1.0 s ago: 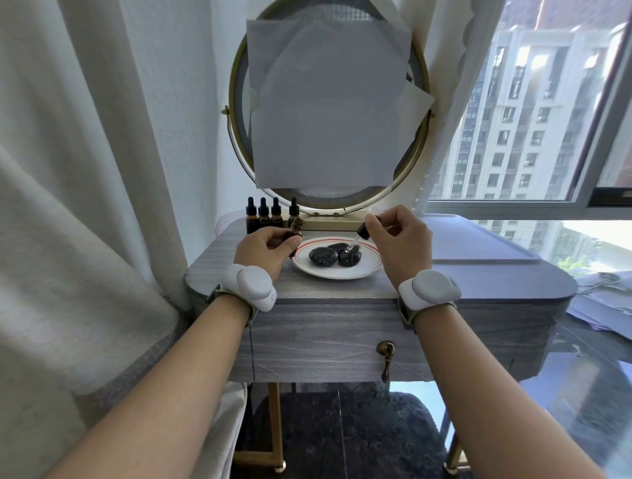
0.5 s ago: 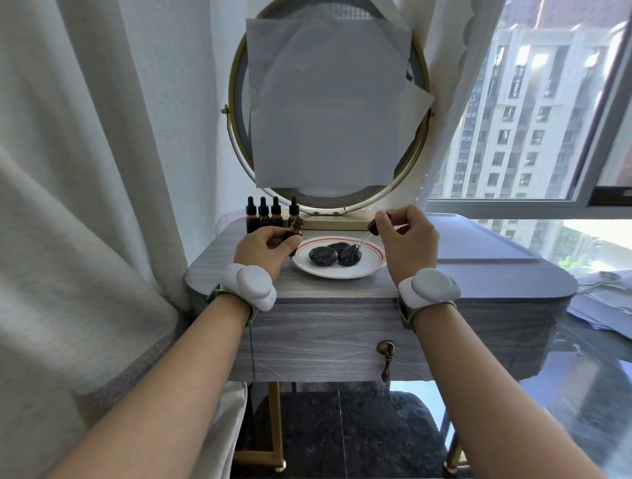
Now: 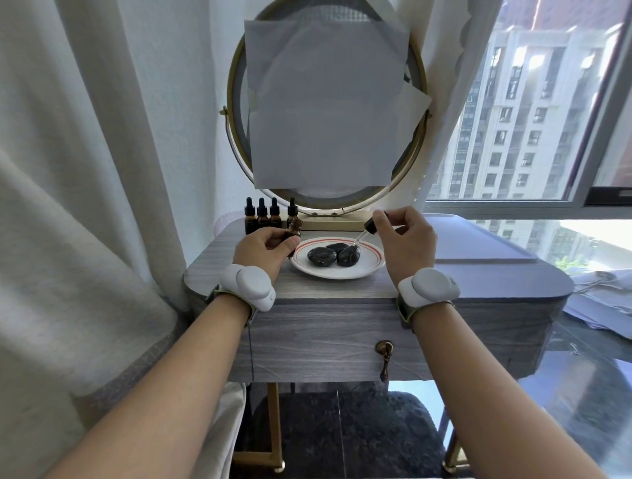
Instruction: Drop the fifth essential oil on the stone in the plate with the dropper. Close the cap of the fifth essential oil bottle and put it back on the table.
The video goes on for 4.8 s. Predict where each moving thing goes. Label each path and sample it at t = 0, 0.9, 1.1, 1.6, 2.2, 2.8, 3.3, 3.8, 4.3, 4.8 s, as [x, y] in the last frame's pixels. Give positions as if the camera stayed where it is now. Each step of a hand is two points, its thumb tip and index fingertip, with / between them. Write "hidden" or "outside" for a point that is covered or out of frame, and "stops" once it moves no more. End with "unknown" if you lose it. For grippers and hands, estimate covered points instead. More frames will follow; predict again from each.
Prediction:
small amber essential oil bottle: [286, 237] [288, 235] [288, 234] [289, 235] [289, 235] [290, 234] [290, 235] [297, 235] [302, 238] [303, 239]
black dropper cap with glass pipette: [371, 226] [346, 221] [342, 223] [336, 225] [346, 222] [338, 223] [355, 222] [373, 198] [345, 207] [334, 206]
left hand: [298, 235]/[294, 231] [297, 234]/[291, 232] [297, 233]/[291, 231] [298, 234]/[291, 232] [297, 234]/[293, 231] [297, 234]/[292, 230] [298, 233]/[294, 231] [304, 234]/[298, 225] [312, 240]/[308, 230] [314, 241]/[308, 230]
right hand: [379, 209]/[379, 218] [347, 205]/[350, 213] [342, 207]/[344, 213] [337, 210]/[339, 217] [345, 206]/[347, 213] [336, 208]/[340, 215] [356, 206]/[357, 212] [382, 187]/[380, 197] [353, 197]/[352, 207] [342, 189]/[340, 196]

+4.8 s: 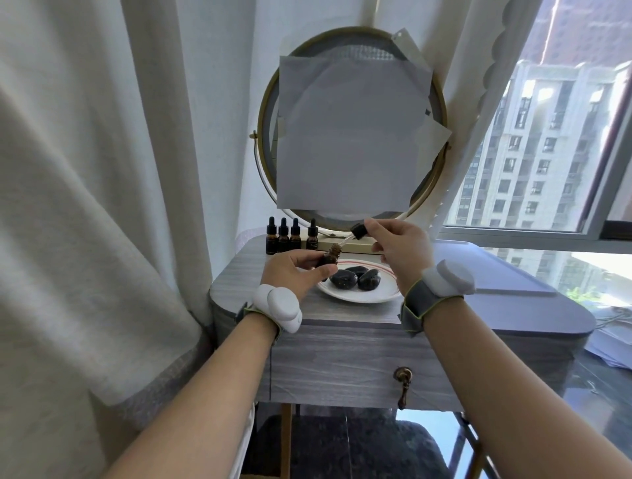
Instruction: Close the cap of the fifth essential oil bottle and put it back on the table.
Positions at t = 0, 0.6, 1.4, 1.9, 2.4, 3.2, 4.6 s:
small amber essential oil bottle: [328, 262] [326, 260] [329, 260] [329, 260] [327, 260] [327, 261] [313, 241]
black dropper cap with glass pipette: [359, 231] [336, 243] [339, 244] [338, 247] [335, 244] [338, 246] [313, 219]
left hand: [338, 264]/[334, 253] [336, 260]/[334, 248] [338, 262]/[336, 251] [337, 262]/[337, 246] [336, 262]/[334, 249] [337, 263]/[334, 249] [318, 236]/[313, 234]
right hand: [368, 215]/[365, 222] [343, 231]/[338, 224] [340, 243]/[343, 220] [334, 236]/[337, 239] [339, 238]/[337, 236] [341, 233]/[337, 233] [374, 212]/[366, 226]

